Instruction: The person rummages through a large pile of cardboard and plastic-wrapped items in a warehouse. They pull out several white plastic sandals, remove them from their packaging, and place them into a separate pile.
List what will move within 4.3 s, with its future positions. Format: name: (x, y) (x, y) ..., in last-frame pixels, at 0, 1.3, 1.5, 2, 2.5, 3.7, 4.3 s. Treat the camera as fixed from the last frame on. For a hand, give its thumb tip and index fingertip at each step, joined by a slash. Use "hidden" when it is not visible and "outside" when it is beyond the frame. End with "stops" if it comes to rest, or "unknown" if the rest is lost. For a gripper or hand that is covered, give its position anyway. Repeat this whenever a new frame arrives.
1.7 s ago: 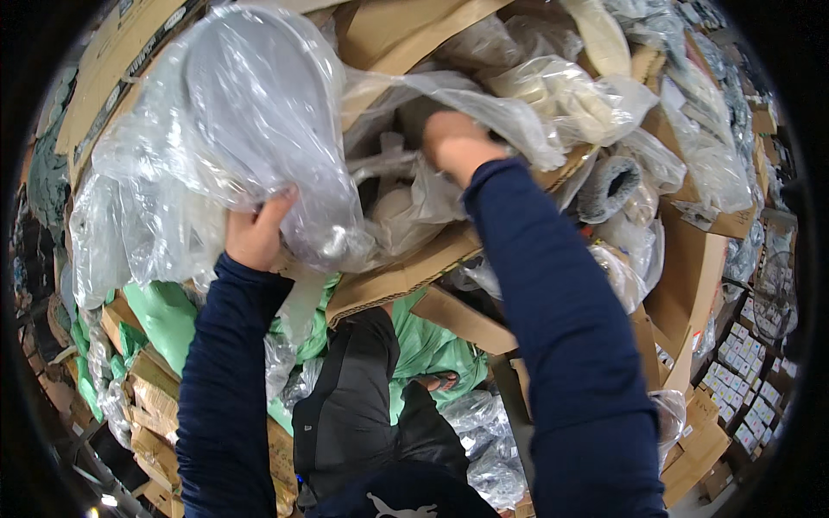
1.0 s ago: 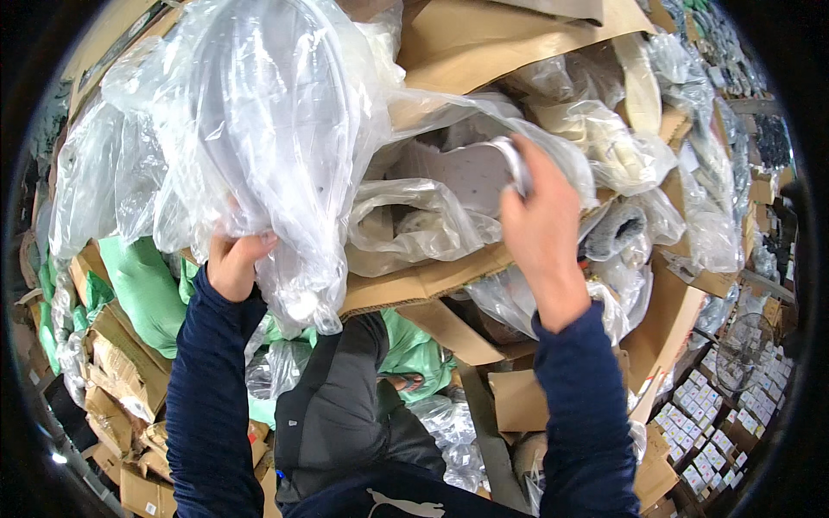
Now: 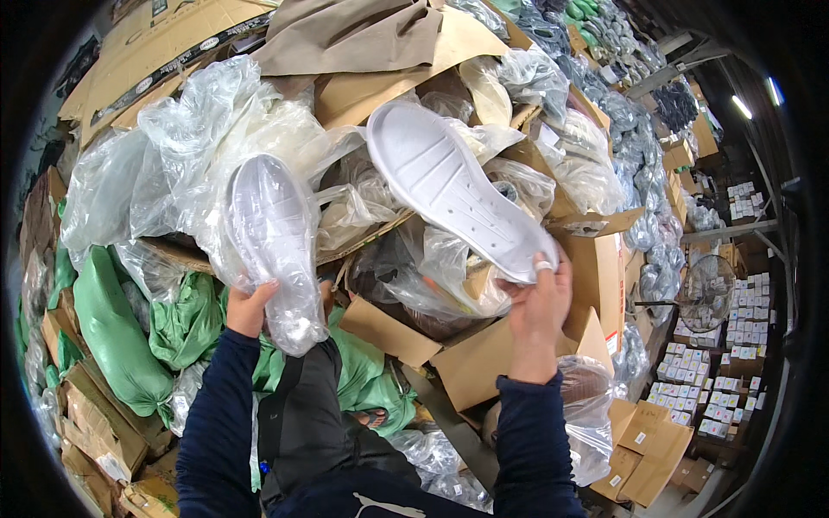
small clear bag of white soles: (275, 246) (268, 312) (294, 357) (314, 425) (308, 430) (296, 438) (287, 447)
single white sole: (456, 192) (362, 161) stops
left hand: (273, 284)/(266, 259) (251, 326)/(272, 300) (271, 355)/(293, 338) (324, 471)/(321, 458) (325, 482)/(321, 467) (352, 477)/(355, 462) (349, 483)/(342, 468)
right hand: (532, 259)/(540, 238) (384, 401)/(388, 386) (355, 435)/(351, 423) (341, 469)/(338, 455) (334, 464)/(331, 462) (373, 467)/(371, 456) (360, 476)/(360, 469)

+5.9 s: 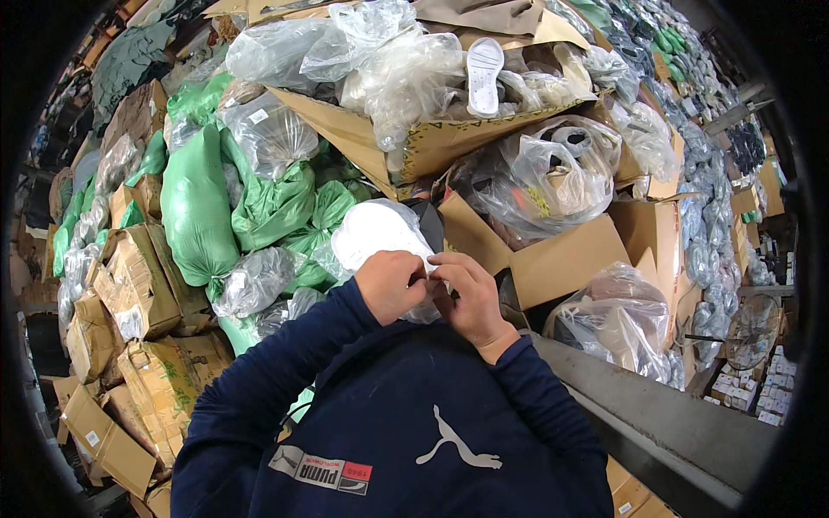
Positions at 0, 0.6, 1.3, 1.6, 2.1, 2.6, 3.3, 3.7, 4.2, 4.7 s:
small clear bag of white soles: (382, 243) (404, 231) (409, 235) (410, 240) (395, 229) (405, 225) (408, 193) (402, 186) (402, 198) (417, 186)
left hand: (424, 288)/(415, 280) (424, 268)/(425, 255) (405, 280)/(403, 275) (403, 254)/(396, 254) (335, 232)/(339, 224) (358, 245)/(363, 238) (382, 220)/(385, 210) (389, 208)/(391, 198) (372, 215)/(366, 216) (391, 191)/(402, 180)
right hand: (439, 284)/(441, 274) (440, 264)/(436, 248) (428, 278)/(422, 268) (435, 269)/(433, 265) (458, 272)/(458, 261) (414, 249)/(404, 234) (435, 216)/(438, 211) (420, 211)/(422, 190) (421, 233)/(425, 219) (422, 227)/(425, 207)

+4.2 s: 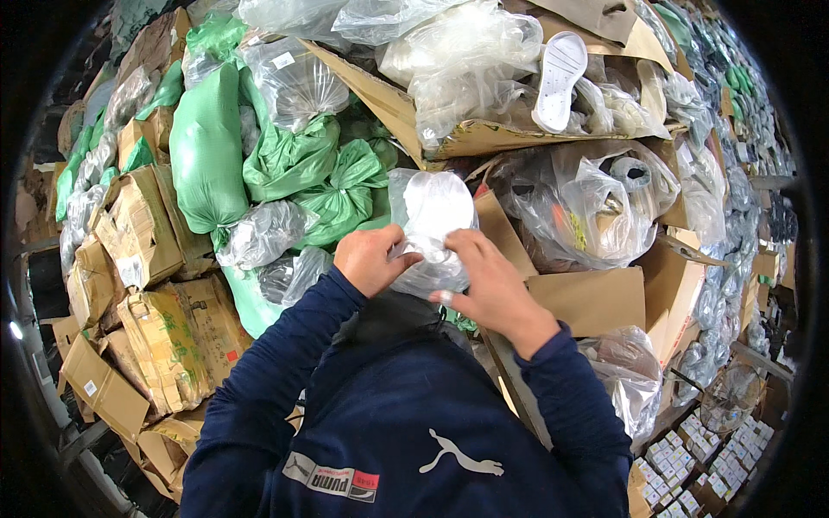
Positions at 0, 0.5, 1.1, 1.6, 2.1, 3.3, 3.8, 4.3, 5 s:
small clear bag of white soles: (434, 223) (454, 218) (630, 6) (594, 41) stops
single white sole: (558, 82) (558, 82) (558, 82) (551, 78) (604, 107) (598, 85) stops
large translucent plastic bag: (466, 101) (466, 101) (466, 101) (466, 101) (542, 107) (499, 113) (494, 118) (496, 116) (509, 105)
plastic bag of cream soles: (460, 49) (460, 49) (460, 49) (469, 27) (447, 27) stops
left hand: (396, 241)/(389, 240) (424, 234)/(440, 221) unknown
right hand: (448, 284)/(456, 268) (450, 280)/(459, 254) (699, 29)/(711, 28) (549, 93)/(577, 91) (631, 137)/(632, 128) (547, 145)/(540, 139) (513, 150)/(512, 146) (500, 138)/(500, 128) (527, 103)/(527, 97)

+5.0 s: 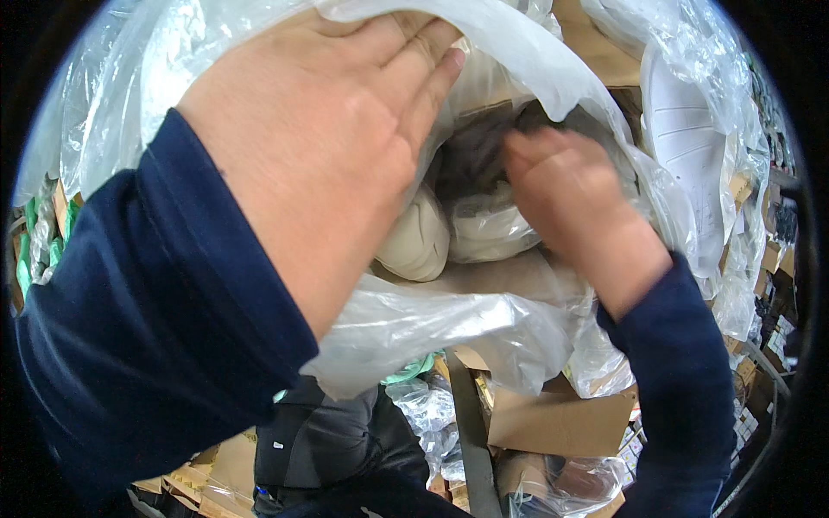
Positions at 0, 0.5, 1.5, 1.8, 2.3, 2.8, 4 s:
large translucent plastic bag: (479, 214) (499, 221) (560, 225) (600, 254) (614, 251) (630, 293) (615, 267)
large wrapped bundle of white soles: hidden hidden hidden hidden (672, 246) (672, 246) (640, 224)
left hand: (368, 115)/(465, 50) (373, 126)/(460, 73) (469, 154)/(463, 123) (481, 268)/(455, 268) (490, 265)/(469, 238) (592, 75)/(551, 56) (474, 275)/(559, 207)
right hand: (524, 173)/(526, 154) (544, 193)/(544, 186) (599, 199)/(590, 186) (706, 195)/(701, 171) (704, 179)/(690, 150) (603, 409)/(619, 386) (657, 208)/(681, 155)

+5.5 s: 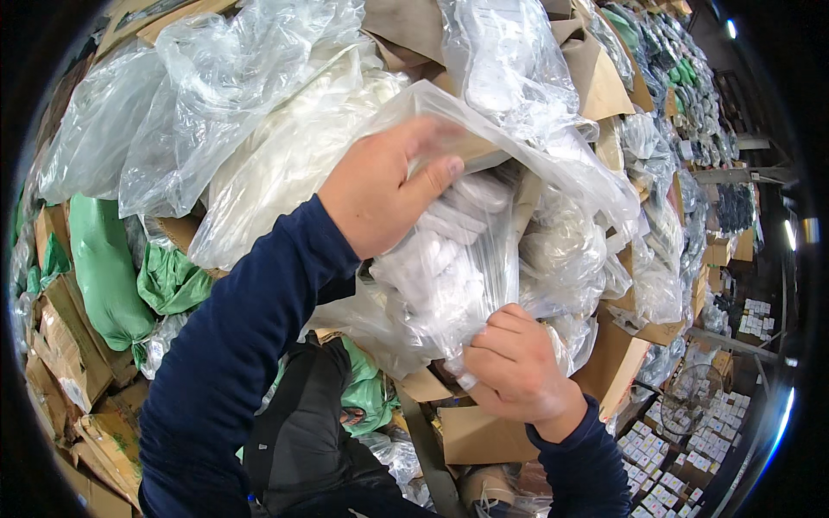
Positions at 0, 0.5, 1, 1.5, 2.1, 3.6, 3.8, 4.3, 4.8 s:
large translucent plastic bag: (473, 233) (463, 251) (463, 251) (467, 257) (473, 264) (447, 257) (434, 265) (417, 273) (434, 258)
large wrapped bundle of white soles: (447, 253) (459, 220) (428, 206) (465, 192) (460, 210) (400, 239) (347, 261) (339, 234) (401, 235)
left hand: (451, 170)/(452, 135) (425, 215)/(424, 200) (410, 135)/(429, 144) (434, 211)/(432, 194) (434, 191)/(449, 172) (296, 218)/(319, 156) (222, 230)/(242, 165) (221, 211)/(242, 135) (270, 220)/(322, 142)
right hand: (476, 374)/(467, 361) (512, 205)/(520, 200) (452, 224)/(464, 194) (459, 232)/(459, 222) (491, 265)/(500, 258) (471, 230)/(480, 215) (495, 232)/(499, 217) (485, 211)/(478, 201) (483, 185)/(494, 165)

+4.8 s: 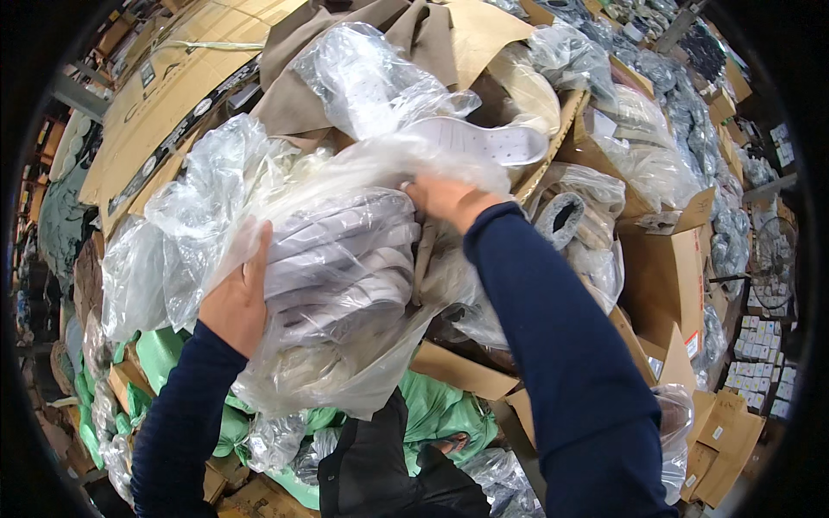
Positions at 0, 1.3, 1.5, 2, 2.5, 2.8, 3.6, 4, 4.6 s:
large translucent plastic bag: (363, 265) (339, 347) (329, 350) (320, 347) (311, 343) (310, 342) (327, 341) (318, 328) (326, 312)
large wrapped bundle of white soles: (339, 262) (406, 208) (374, 227) (332, 239) (319, 243) (318, 248) (321, 250) (337, 237) (334, 259)
left hand: (257, 291)/(258, 232) (369, 272)/(414, 165) (312, 275)/(312, 271) (263, 312)/(268, 299) (271, 322)/(262, 302) (273, 333)/(264, 316) (277, 346)/(271, 330) (280, 327)/(270, 314) (304, 180)/(317, 157)
right hand: (408, 190)/(412, 168) (465, 169)/(473, 153) (446, 144)/(457, 159) (392, 105)/(422, 103) (336, 121)/(367, 89) (342, 100)/(378, 81) (377, 137)/(389, 104) (412, 132)/(416, 118) (367, 193)/(373, 153)

